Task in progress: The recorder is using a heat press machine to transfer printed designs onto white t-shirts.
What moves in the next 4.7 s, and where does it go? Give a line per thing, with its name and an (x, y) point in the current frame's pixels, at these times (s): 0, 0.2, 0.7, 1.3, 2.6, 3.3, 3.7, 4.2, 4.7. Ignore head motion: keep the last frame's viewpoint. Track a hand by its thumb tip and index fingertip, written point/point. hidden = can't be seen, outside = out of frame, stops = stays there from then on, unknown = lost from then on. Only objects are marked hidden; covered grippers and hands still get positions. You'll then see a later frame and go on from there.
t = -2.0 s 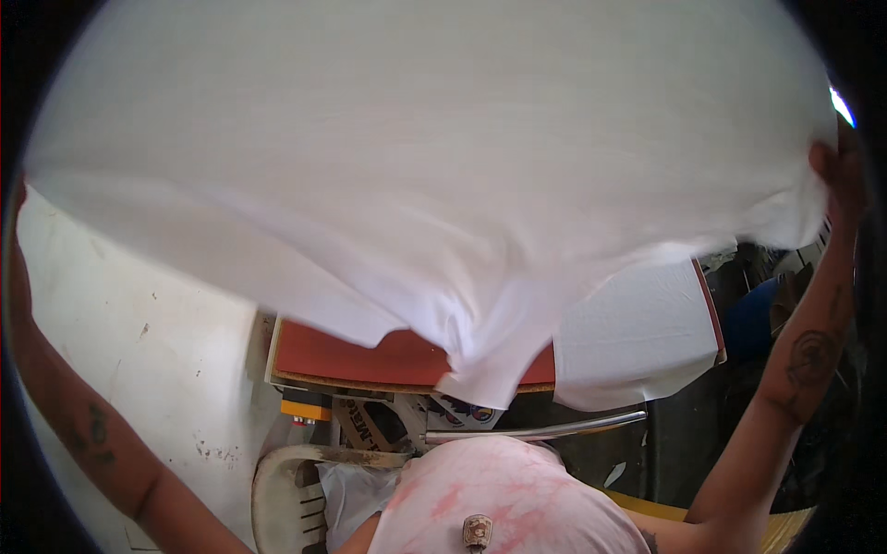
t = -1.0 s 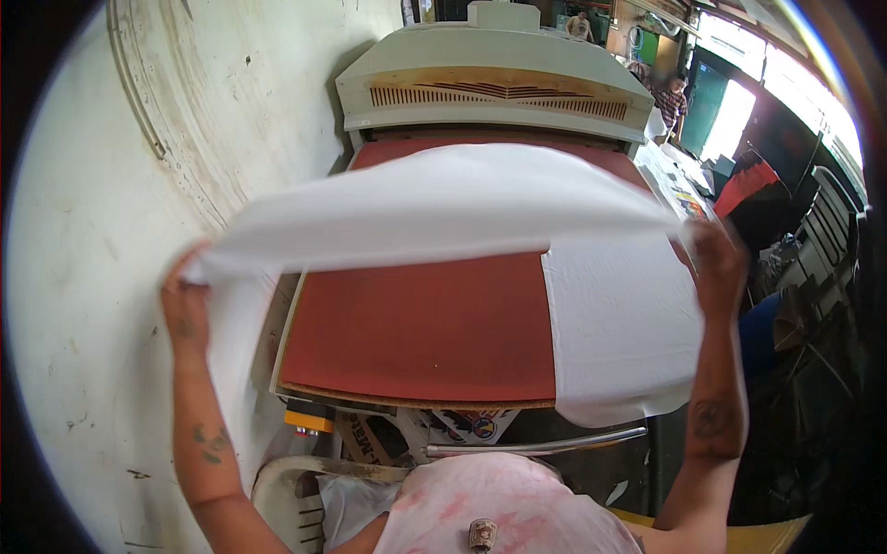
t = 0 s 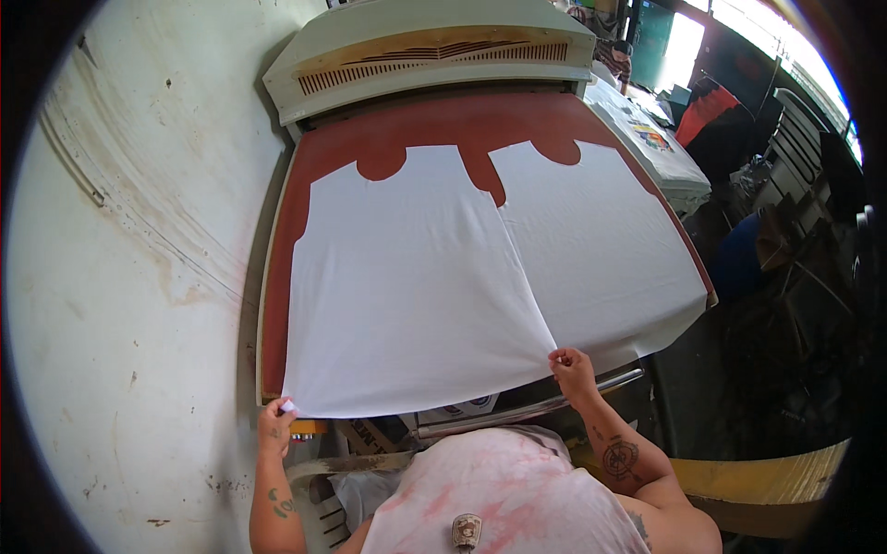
white shirt panel: (402, 288) (409, 296) (410, 305) (403, 246) stops
printed transfer sheet: hidden hidden hidden hidden (461, 398) (427, 475) (358, 388) (443, 334) (451, 341)
printed transfer sheet: hidden hidden hidden hidden hidden (426, 477) (354, 402) (432, 354) (446, 360)
left hand: (296, 412)/(292, 398) (303, 425)/(299, 412) (308, 438)/(305, 427) (475, 522)/(469, 512) (456, 426)/(456, 426) (429, 501)/(431, 493) (420, 471)/(423, 437) (389, 399)/(375, 397) (392, 403)/(393, 407)
right hand: (553, 363)/(554, 357) (558, 375)/(559, 370) (561, 398)/(564, 400) (533, 469)/(536, 471) (470, 425)/(466, 426) (476, 469)/(454, 467) (446, 412)/(430, 392) (539, 376)/(552, 360) (546, 363)/(546, 364)

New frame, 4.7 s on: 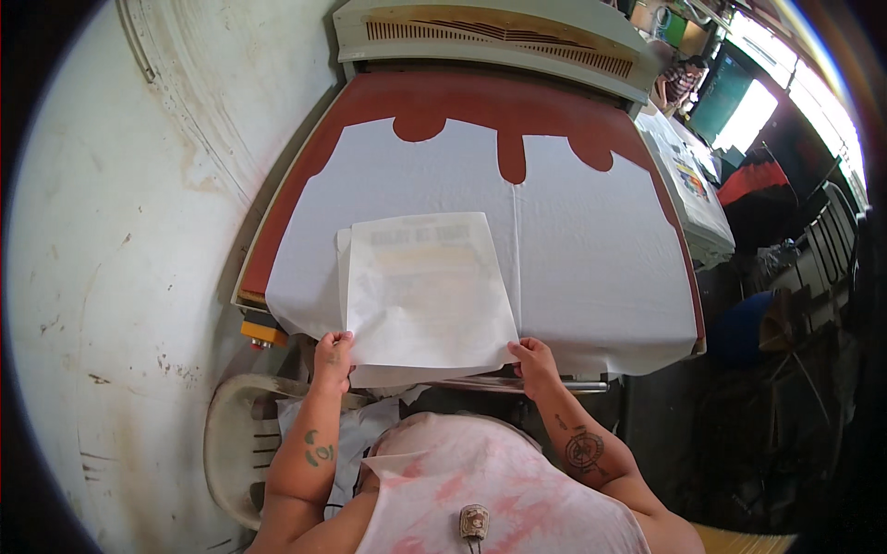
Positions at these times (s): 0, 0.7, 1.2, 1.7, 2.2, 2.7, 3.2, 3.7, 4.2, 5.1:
white shirt panel: (402, 197) (402, 197) (402, 197) (402, 197) (402, 197) (402, 197) (402, 197) (402, 197) (402, 197) (385, 237)
printed transfer sheet: (427, 291) (603, 247) (609, 239) (605, 237) (605, 237) (605, 237) (605, 237) (605, 237) (605, 237) (595, 226)
printed transfer sheet: (416, 307) (417, 293) (417, 293) (417, 293) (417, 293) (409, 281) (408, 208) (403, 207) (403, 207) (397, 200)
left hand: (351, 332)/(352, 338) (554, 268)/(542, 263) (589, 302)/(572, 275) (589, 302)/(572, 276) (391, 347)/(371, 337) (339, 335)/(337, 337) (347, 239)/(336, 233) (405, 256)/(394, 233) (400, 256)/(387, 233) (293, 340)/(286, 346)
right hand: (511, 342)/(512, 344) (652, 309)/(657, 300) (636, 318)/(647, 298) (637, 317)/(648, 297) (580, 354)/(577, 343) (486, 347)/(483, 345) (469, 264)/(472, 256) (509, 366)/(514, 364) (499, 365)/(508, 367) (491, 340)/(505, 350)

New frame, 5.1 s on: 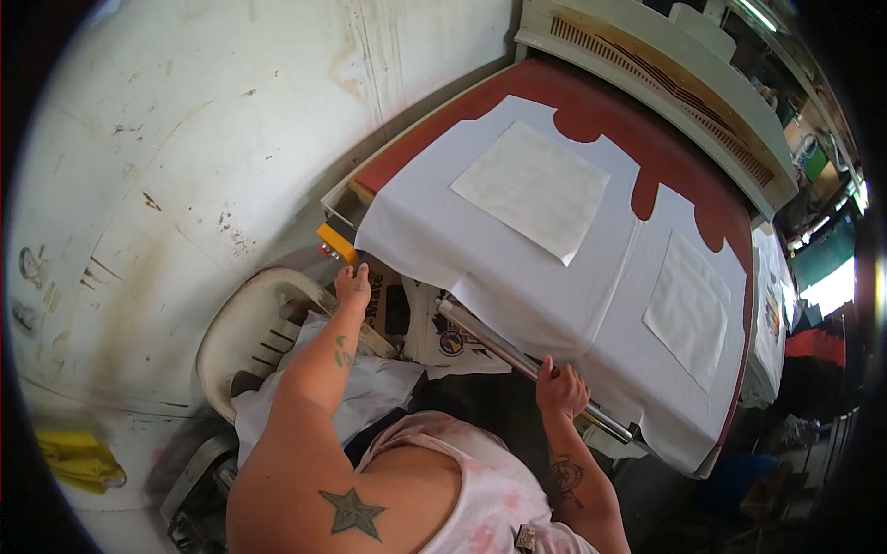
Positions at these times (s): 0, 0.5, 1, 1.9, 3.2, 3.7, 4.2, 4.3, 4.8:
white shirt panel: (506, 215) (538, 174) (584, 151) (597, 115) (592, 90) hidden hidden hidden hidden
red heat press tray: (603, 235) (615, 200) (635, 195) (635, 151) (631, 136) (631, 136) hidden hidden hidden
printed transfer sheet: (689, 309) (695, 263) (704, 227) hidden hidden hidden hidden hidden hidden
printed transfer sheet: (532, 188) (550, 157) (584, 138) hidden hidden hidden hidden hidden hidden
white shirt panel: (353, 388) (353, 388) (353, 388) (353, 388) (353, 388) (353, 388) (353, 388) (353, 388) (329, 416)
left hand: (367, 263)/(354, 265) (330, 249)/(316, 254) (346, 228)/(336, 228) (328, 275)/(324, 277) (314, 284)/(315, 288) (432, 417)/(420, 412) (349, 479)/(344, 483) (331, 487)/(331, 492) (308, 485)/(312, 492)
right hand: (552, 361)/(558, 378) (578, 303)/(585, 317) (609, 242)/(612, 256) (628, 159)/(642, 168) (538, 225)/(534, 221) (544, 326)/(543, 329) (564, 402)/(562, 398) (556, 408)/(555, 404) (445, 431)/(451, 427)

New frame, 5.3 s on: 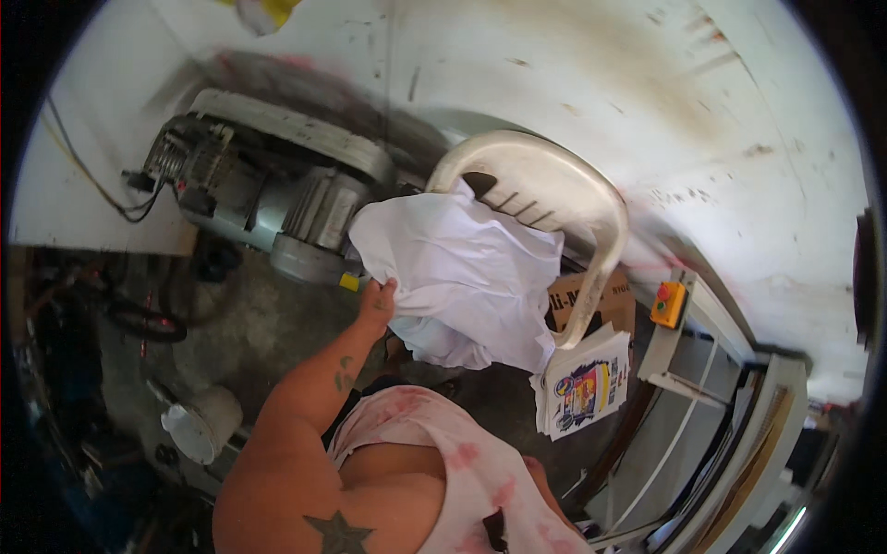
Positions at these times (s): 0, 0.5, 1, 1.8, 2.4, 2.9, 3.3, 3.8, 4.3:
white shirt panel: (457, 274) (519, 299) (514, 294) (497, 287) (487, 286) stops
left hand: (392, 280)/(388, 277) (594, 294)/(597, 278) (457, 363)/(453, 346) (402, 276)/(389, 271) (362, 297)/(355, 296) (382, 384)/(375, 373) (496, 358)/(491, 345) (475, 390)/(465, 374) (487, 391)/(478, 376)
right hand: (517, 456)/(514, 461) (526, 454)/(523, 455) (534, 463)/(532, 463) (526, 427)/(523, 429) (518, 437)/(513, 443) (546, 425)/(539, 432) (549, 433)/(548, 432) (549, 427)/(546, 429) (555, 431)/(553, 430)

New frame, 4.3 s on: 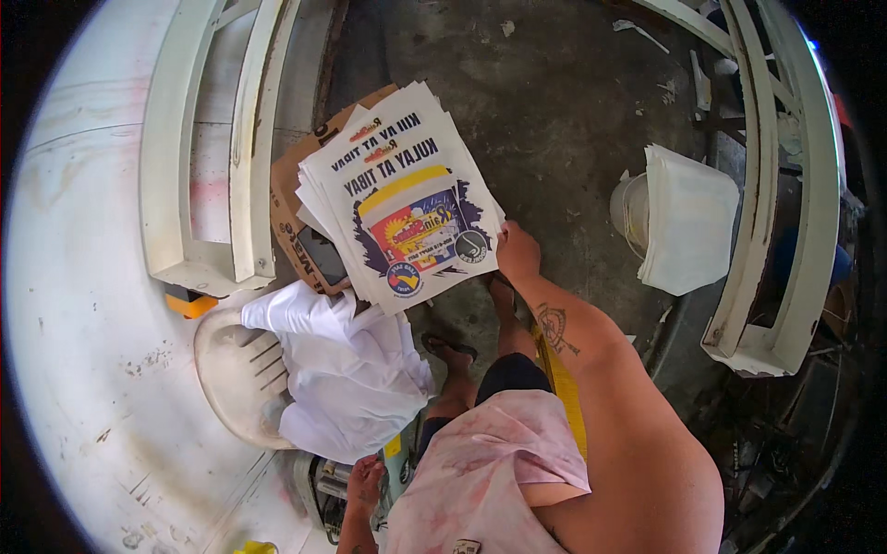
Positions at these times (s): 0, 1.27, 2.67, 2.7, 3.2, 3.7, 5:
right hand: (502, 235)/(505, 231) (568, 351)/(572, 346) (649, 368)/(647, 365) (651, 367)/(650, 364) (675, 342)/(671, 342) (810, 305)/(807, 302) (813, 285)/(810, 289)

